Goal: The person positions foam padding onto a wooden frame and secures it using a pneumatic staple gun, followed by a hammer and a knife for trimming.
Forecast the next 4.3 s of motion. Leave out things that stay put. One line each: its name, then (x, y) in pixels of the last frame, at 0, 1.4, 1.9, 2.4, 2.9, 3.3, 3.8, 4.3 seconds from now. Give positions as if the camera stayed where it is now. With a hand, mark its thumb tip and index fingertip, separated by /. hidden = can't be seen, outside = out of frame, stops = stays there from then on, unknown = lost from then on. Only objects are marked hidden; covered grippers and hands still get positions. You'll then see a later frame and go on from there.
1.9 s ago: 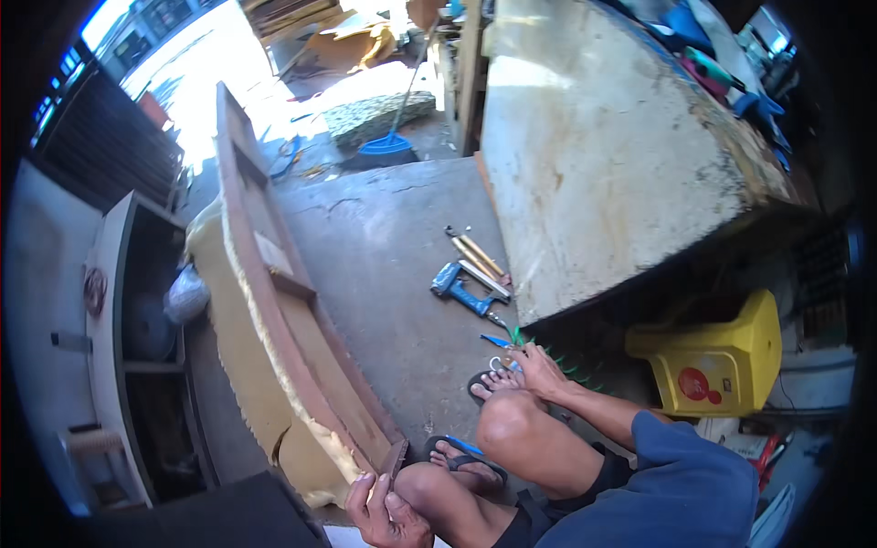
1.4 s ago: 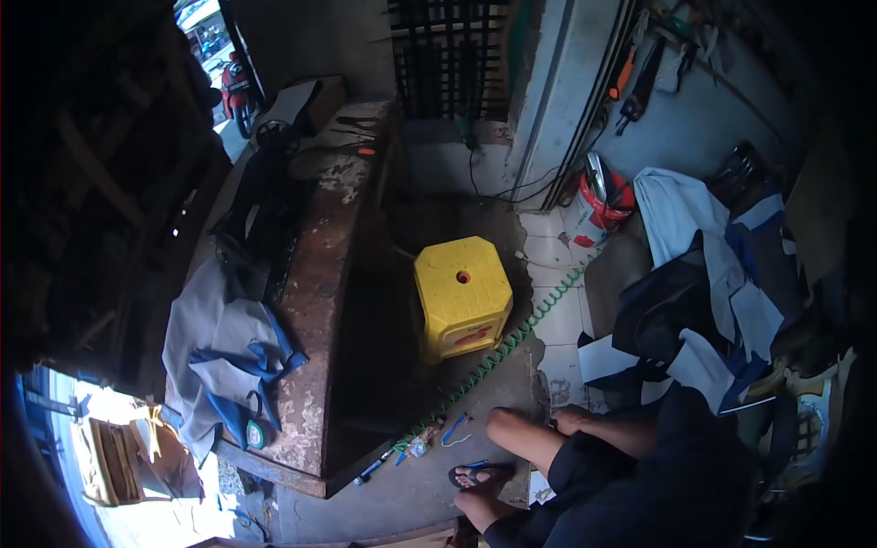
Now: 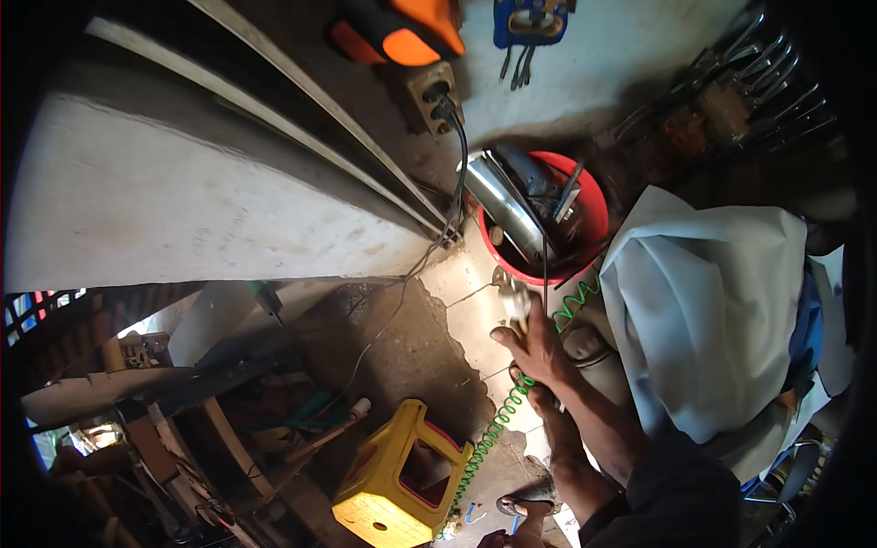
long knife with wooden handle: hidden hidden hidden (556, 172) (633, 308) (539, 537) outside outside
white plug with cream cord: (517, 304) (473, 134) (491, 197) (491, 197) (491, 197) (491, 197) hidden hidden
left hand: (498, 509)/(499, 503) (472, 531)/(474, 526) (476, 531)/(481, 525) (494, 532)/(498, 527) (503, 541)/(508, 534) outside outside outside
right hand: (498, 332)/(514, 294) (454, 133)/(456, 157) (479, 240)/(480, 238) (601, 175)/(599, 182) (660, 411)/(654, 354) outside outside outside

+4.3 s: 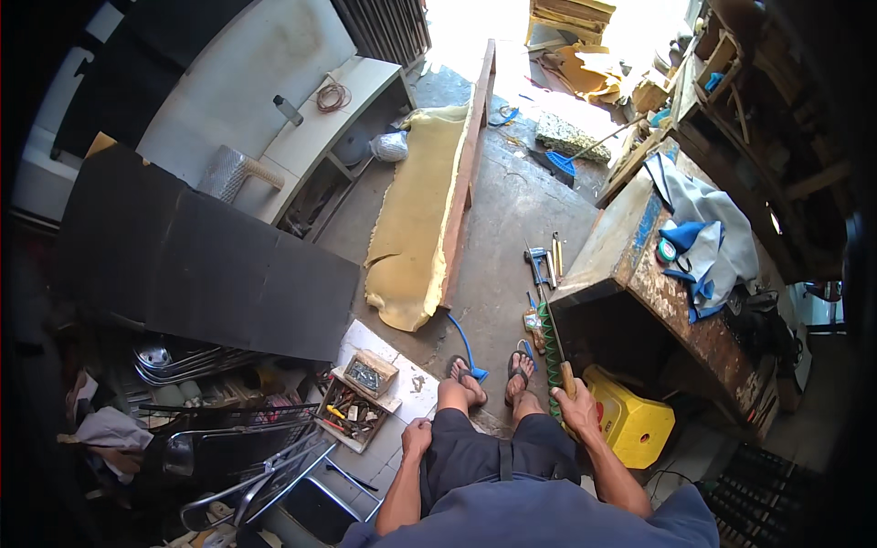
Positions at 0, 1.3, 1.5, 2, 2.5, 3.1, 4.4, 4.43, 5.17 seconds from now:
yellow foam sheet: (415, 216) (429, 170) (433, 158) (431, 150) (425, 161) (448, 144) (432, 169) stops
long wooden frame: (466, 178) (462, 170) (466, 162) (467, 164) (466, 161) (466, 145) (470, 182) (471, 180) (479, 177)
blue pneumatic staple gun: (539, 264) (539, 264) (539, 264) (539, 264) (539, 264) hidden (536, 270) (535, 270) (518, 122)
long knife with wooden handle: (556, 342) (533, 191) stops
green coiled air hose: (551, 359) hidden hidden hidden hidden hidden hidden hidden (545, 187)
left hand: (421, 426)/(423, 421) (448, 179)/(444, 177) (443, 178)/(442, 177) (442, 179)/(441, 173) (448, 150)/(447, 151) (486, 97)/(476, 76) (482, 146)/(480, 123) (482, 146)/(482, 123) (488, 139)/(487, 117)
right hand: (552, 390)/(564, 387) (502, 132)/(509, 124) (473, 89)/(480, 86) (473, 71)/(479, 70) (475, 74)/(483, 74) (477, 72)/(486, 73) (530, 282)/(546, 275) (530, 282)/(546, 276) (520, 127)/(521, 125)

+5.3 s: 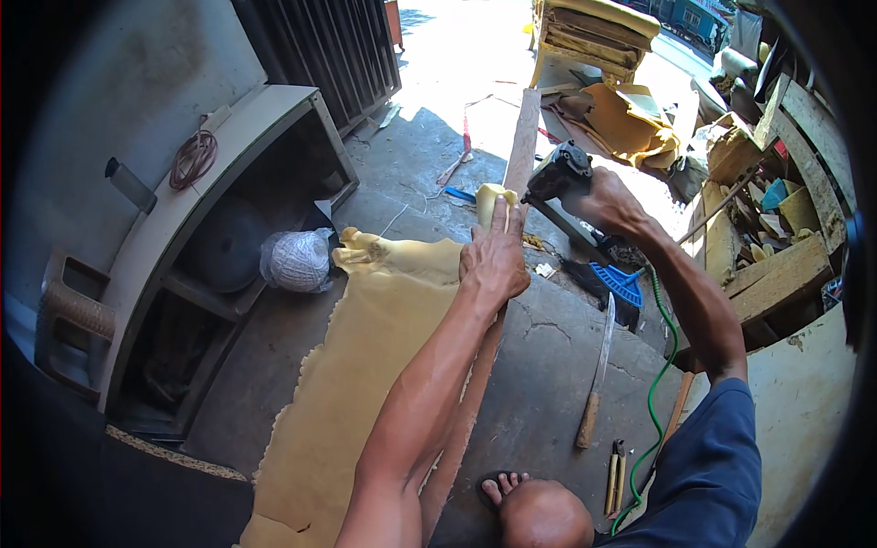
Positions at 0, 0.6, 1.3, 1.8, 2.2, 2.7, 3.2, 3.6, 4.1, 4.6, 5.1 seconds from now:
yellow foam sheet: (363, 363) (365, 368) (367, 372) (369, 371) (367, 371) (370, 371) (366, 377) stops
long wooden frame: (482, 363) (485, 364) (488, 378) (489, 375) (488, 377) (492, 377) (481, 404) (487, 400) (493, 411) (480, 425) (477, 428)
blue pneumatic staple gun: (565, 189) (540, 177) (540, 177) (546, 183) (547, 182) (547, 205) (550, 209) (558, 216) (548, 243) (550, 245) (554, 249)
green coiled air hose: (658, 390) (664, 381) (674, 382) (682, 369) (678, 376) (681, 378) (682, 385) (682, 388) (679, 401) stops
left hand: (510, 266)/(510, 209) (513, 272)/(505, 212) (505, 294)/(500, 234) (506, 296)/(501, 233) (505, 299)/(502, 237) (512, 300)/(505, 236) (502, 345)/(496, 275) (509, 343)/(505, 275) (514, 342)/(506, 276) (499, 376)/(493, 307) (501, 377)/(495, 308)
right hand: (568, 199)/(579, 200) (545, 190)/(562, 185) (548, 189)/(562, 181) (552, 192)/(565, 188) (549, 190)/(567, 192) (553, 211)/(573, 206) (549, 210)/(568, 212) (564, 214)/(582, 215) (560, 241)/(575, 237) (552, 238)/(569, 236) (561, 242)/(575, 239)

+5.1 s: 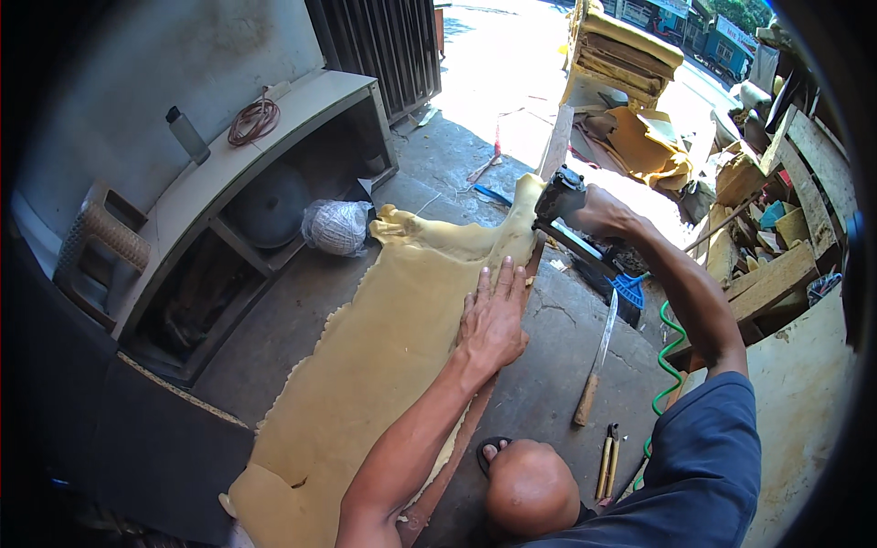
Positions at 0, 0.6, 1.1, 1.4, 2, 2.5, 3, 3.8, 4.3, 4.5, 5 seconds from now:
yellow foam sheet: (384, 345) (378, 351) (342, 421) (329, 463) (304, 511) (309, 495) (323, 500) stops
long wooden frame: (486, 388) (495, 340) (422, 476) (398, 526) outside (384, 535) outside outside outside outside (383, 538)
blue pneumatic staple gun: (566, 210) (581, 358) (545, 366) (518, 420) stops
green coiled air hose: (667, 367) (612, 461) outside outside hidden hidden hidden hidden hidden hidden hidden
left hand: (515, 330)/(516, 267) (472, 438)/(444, 358) (353, 529)/(347, 495) outside outside outside outside outside outside outside outside
right hand: (573, 219)/(585, 220) (580, 352)/(583, 347) (551, 364)/(556, 345) (521, 268)/(529, 241) (407, 316)/(412, 294) (447, 430)/(449, 402) (467, 450)/(468, 416) (344, 545)/(297, 531) outside outside outside

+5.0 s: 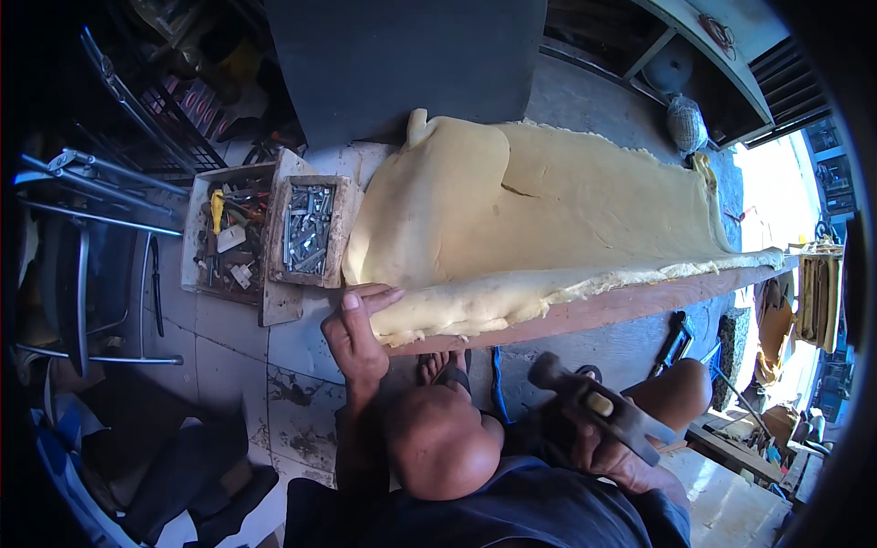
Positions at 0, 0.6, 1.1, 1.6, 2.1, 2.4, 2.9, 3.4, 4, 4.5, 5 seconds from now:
yellow foam sheet: (534, 226) (528, 223) (526, 222) (522, 223) (533, 213) (530, 215) (548, 218) (539, 223) (563, 199) (609, 183) (592, 162)
long wooden frame: (596, 312) (597, 310) (603, 309) (599, 309) (611, 305) (615, 299) (616, 302) (583, 314) (600, 274) (620, 249) (598, 247)
claw hammer with orange handle: (600, 418) (533, 350) (510, 346) (486, 351) (467, 347) (458, 351) (761, 290) (628, 369) (599, 366) stops
left hand: (346, 295)/(393, 288) (354, 294)/(403, 294) (359, 295)/(404, 295) (345, 304)/(417, 303) (336, 305)/(424, 295) (337, 309)/(422, 299) (435, 288)/(418, 267) (452, 273)/(441, 239) (516, 336)/(486, 267) (690, 307)/(696, 243) (714, 289)/(727, 240)
right hand: (571, 404)/(573, 379) (556, 386)/(555, 367) (541, 382)/(541, 363) (527, 386)/(523, 363) (517, 384)/(511, 359) (511, 378)/(502, 349) (743, 321)/(757, 292) (613, 390)/(615, 392) (596, 390)/(598, 385) (644, 365)/(650, 360) (657, 370)/(668, 377)

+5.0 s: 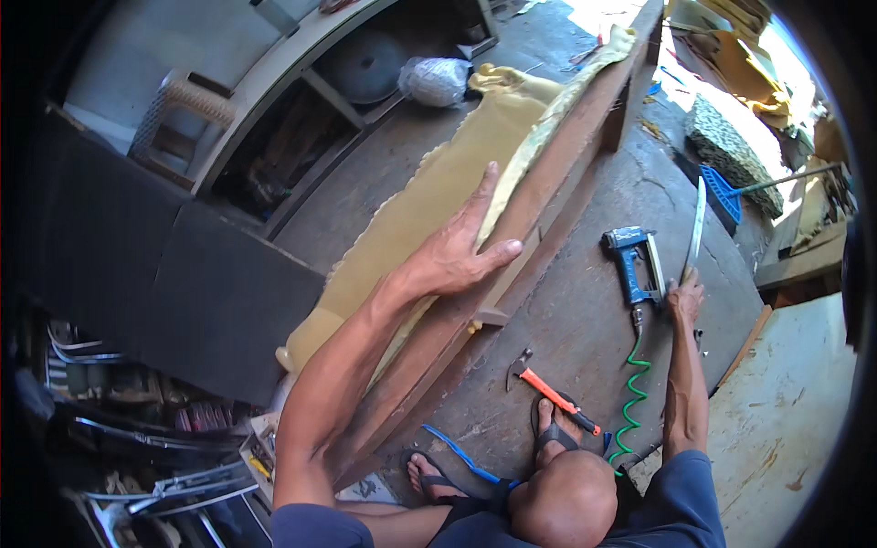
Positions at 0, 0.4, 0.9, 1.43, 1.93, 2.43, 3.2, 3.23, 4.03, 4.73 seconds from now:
yellow foam sheet: (432, 199) (423, 289) stops
long wooden frame: (521, 240) (498, 328) (498, 328) (486, 343) (482, 345) (481, 358) (450, 379) (454, 376) (419, 383) (365, 439)
long knife with wooden handle: (693, 244) (698, 190) (291, 482) (302, 481) (305, 475) (315, 474) (330, 465) (329, 461) (320, 289) (334, 380)
claw hammer with orange handle: (548, 392) (548, 392) (548, 392) (548, 392) (548, 392) (548, 392) (548, 392) (548, 392) (548, 392) (575, 332)
left hand: (522, 248)/(492, 166) (263, 471)/(261, 461) (355, 507)/(366, 498) (346, 482)/(359, 467) (344, 480)/(353, 464) (349, 483)/(358, 470) (347, 488)/(357, 476) (346, 486)/(356, 474) (316, 491)/(310, 490) (292, 502)/(297, 495)
right hand: (674, 281)/(695, 271) (687, 214)/(682, 217) (362, 426)/(323, 427) (371, 431)/(337, 433) (384, 420)/(338, 434) (397, 410)/(343, 430) (404, 404)/(355, 425) (411, 395)/(361, 415) (465, 195)/(421, 177) (593, 347)/(603, 325)

